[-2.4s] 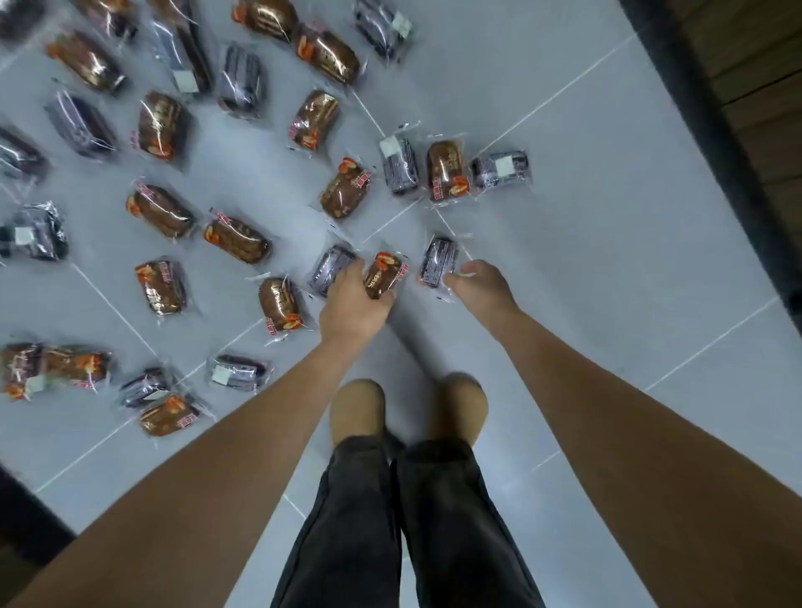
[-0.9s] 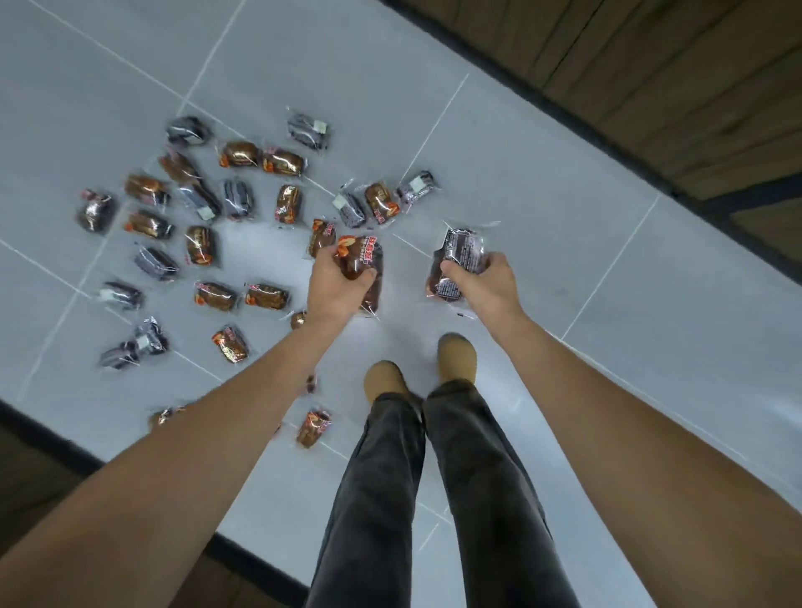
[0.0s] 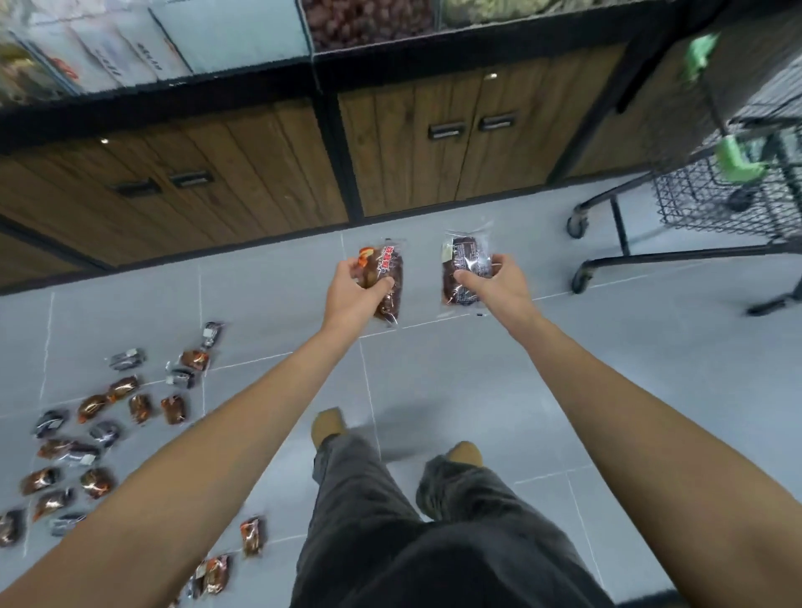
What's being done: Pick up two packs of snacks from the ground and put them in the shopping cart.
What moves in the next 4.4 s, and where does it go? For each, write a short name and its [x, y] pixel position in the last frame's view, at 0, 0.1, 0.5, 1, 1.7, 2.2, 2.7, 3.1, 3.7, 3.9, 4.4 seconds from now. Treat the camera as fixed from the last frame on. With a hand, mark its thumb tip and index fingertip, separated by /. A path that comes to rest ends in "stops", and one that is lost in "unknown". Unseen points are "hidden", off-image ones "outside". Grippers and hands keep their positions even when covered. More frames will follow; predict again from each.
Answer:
brown snack pack with orange label: [382, 278] [436, 265] [620, 178] [793, 74] outside [778, 122] [762, 131] [765, 132] [765, 132] [765, 132] hidden
dark purple snack pack: [465, 268] [520, 262] [697, 200] outside outside outside [796, 132] [798, 136] [798, 136] [798, 136] hidden
left hand: [391, 279]/[364, 262] [448, 263]/[416, 247] [635, 176]/[605, 163] outside/[780, 64] outside [799, 116]/[764, 121] [781, 127]/[744, 127] [798, 111]/[773, 114] outside/[797, 53] outside/[761, 77] [647, 233]/[600, 239]
right hand: [455, 272]/[481, 260] [510, 264]/[532, 255] [692, 200]/[703, 202] outside outside outside [789, 130]/[795, 137] outside outside outside [672, 181]/[649, 178]

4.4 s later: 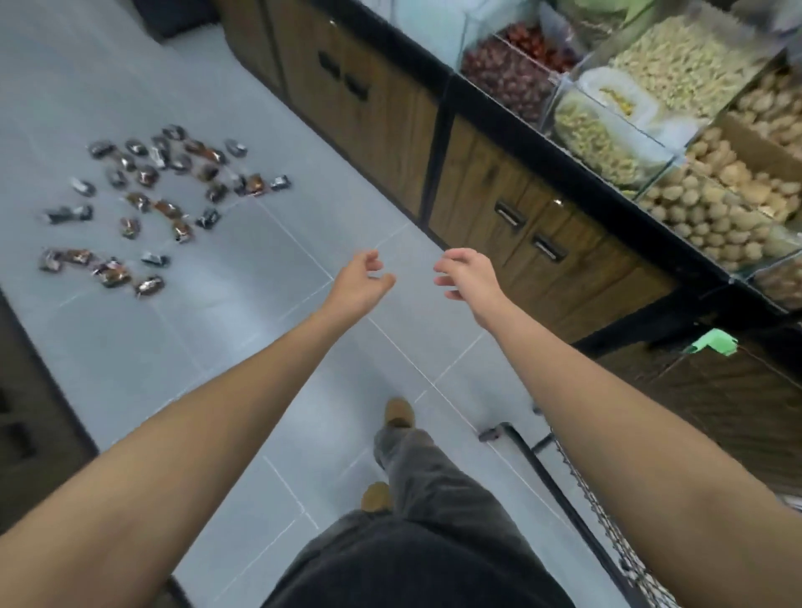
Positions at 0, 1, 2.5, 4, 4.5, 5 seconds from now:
dark purple snack pack with white sticker: [155, 259] [155, 259] [155, 259] [35, 136] outside [82, 48]
brown snack pack: [182, 231] [182, 231] [182, 231] [76, 117] [56, 35] [149, 38]
left hand: [392, 277]/[376, 258] [94, 164]/[76, 170] [129, 205]/[117, 227] [47, 126]/[26, 136] [3, 49]/outside [93, 53]/[75, 44]
right hand: [438, 266]/[441, 259] [132, 124]/[132, 123] [138, 199]/[139, 199] [68, 121]/[83, 113] [47, 48]/[67, 39] [143, 51]/[164, 40]

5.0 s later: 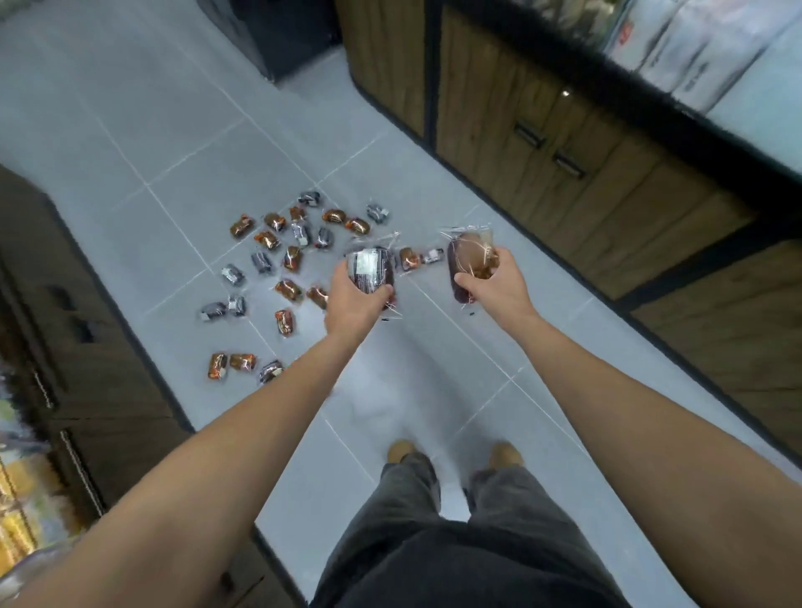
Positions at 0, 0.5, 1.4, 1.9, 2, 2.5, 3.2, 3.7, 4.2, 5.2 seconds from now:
dark purple snack pack with white sticker: [370, 272] outside outside outside outside outside outside outside outside hidden
brown snack pack: [471, 262] outside outside outside outside outside outside outside outside hidden
left hand: [391, 286]/[355, 263] outside/[793, 363] outside outside outside outside outside outside outside [592, 573]/[537, 554]
right hand: [456, 276]/[479, 251] outside outside outside outside outside outside outside outside [639, 499]/[627, 478]

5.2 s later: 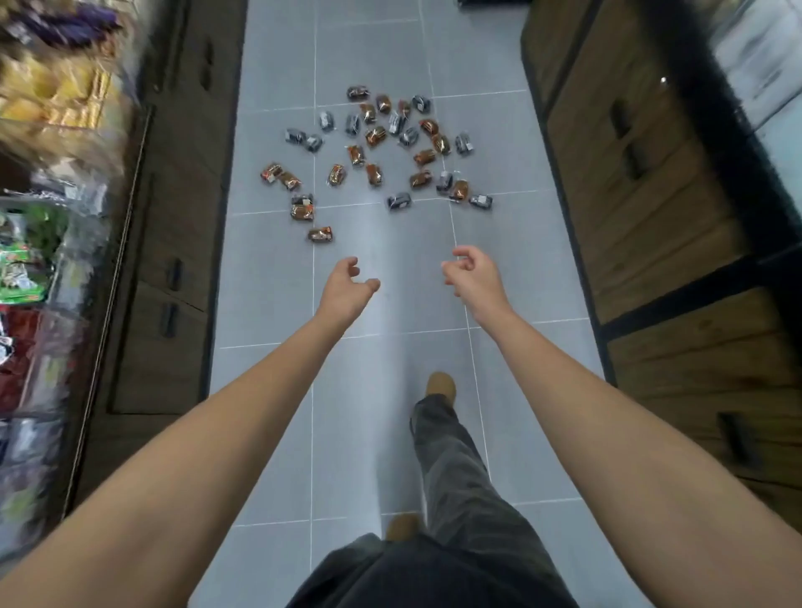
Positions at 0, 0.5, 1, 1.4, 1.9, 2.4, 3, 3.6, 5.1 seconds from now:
brown snack pack with orange label: [321, 234] [321, 234] [321, 234] [321, 234] [321, 234] [324, 233] [311, 232] [257, 145] [559, 247]
brown snack pack with gold print: [302, 212] [302, 212] [302, 212] [302, 212] [302, 212] [298, 212] [299, 209] [278, 115] [599, 335]
left hand: [377, 278]/[356, 258] [336, 161]/[320, 153] [268, 115]/[251, 116] [267, 142]/[252, 148] [308, 209]/[296, 212] [326, 237]/[318, 228] [314, 233]/[303, 231] [266, 143]/[250, 150] [552, 268]/[547, 246]
right hand: [444, 267]/[448, 255] [394, 142]/[393, 132] [312, 100]/[314, 99] [287, 122]/[288, 121] [302, 191]/[303, 188] [303, 218]/[299, 208] [304, 214]/[302, 205] [278, 123]/[286, 117] [574, 338]/[607, 349]

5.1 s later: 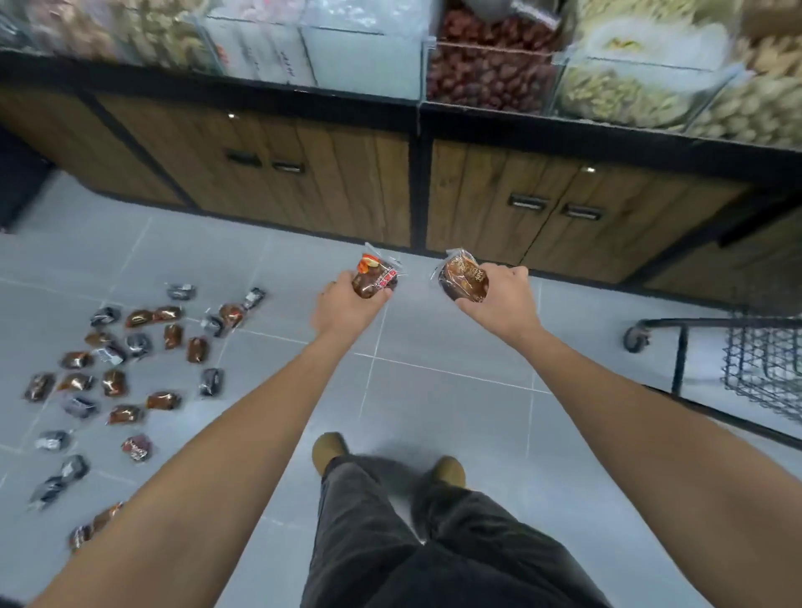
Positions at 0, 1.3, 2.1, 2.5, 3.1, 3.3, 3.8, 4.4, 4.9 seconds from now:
brown snack pack with orange label: [373, 275] outside outside outside outside hidden hidden hidden hidden
brown snack pack with gold print: [462, 277] outside outside outside outside outside hidden hidden hidden
left hand: [391, 288]/[362, 280] outside outside outside outside outside [697, 357]/[654, 346] [413, 427]/[378, 426] [177, 406]/[149, 418]
right hand: [457, 296]/[472, 274] outside outside outside outside outside [744, 298]/[726, 284] [438, 352]/[425, 343] [202, 331]/[188, 330]

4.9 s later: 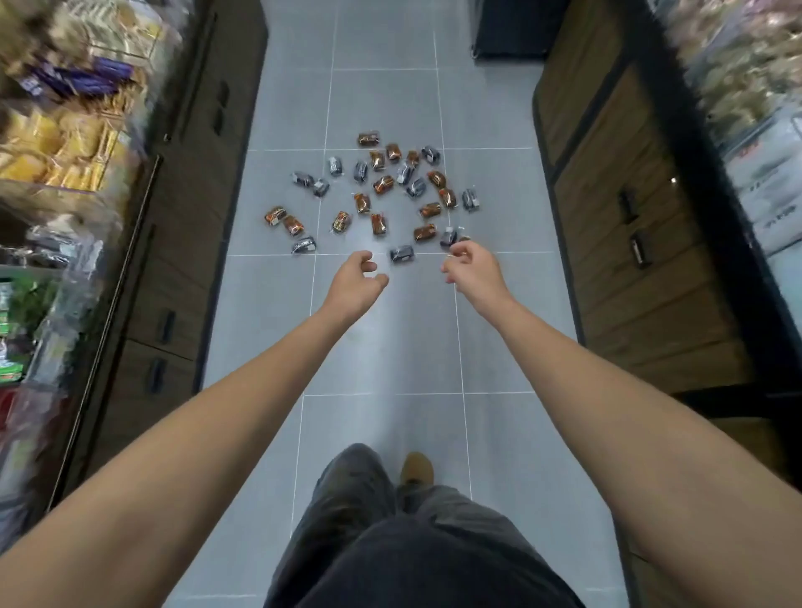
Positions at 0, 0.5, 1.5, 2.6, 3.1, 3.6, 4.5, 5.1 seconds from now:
brown snack pack with red label: [425, 232] [425, 232] [425, 232] [429, 232] [462, 160] [501, 111] [506, 401] outside
brown snack pack: [463, 249] [463, 249] [463, 249] [465, 243] [491, 180] [531, 142] [466, 497] outside
left hand: [383, 271]/[369, 252] [396, 162]/[385, 152] [444, 171]/[437, 164] [431, 232]/[427, 222] [465, 161]/[462, 149] [497, 113]/[504, 98] [479, 403]/[522, 395] outside
right hand: [448, 263]/[446, 252] [442, 159]/[442, 154] [473, 174]/[477, 175] [457, 242]/[474, 235] [482, 179]/[504, 167] [514, 135]/[550, 129] [445, 462]/[497, 529] outside

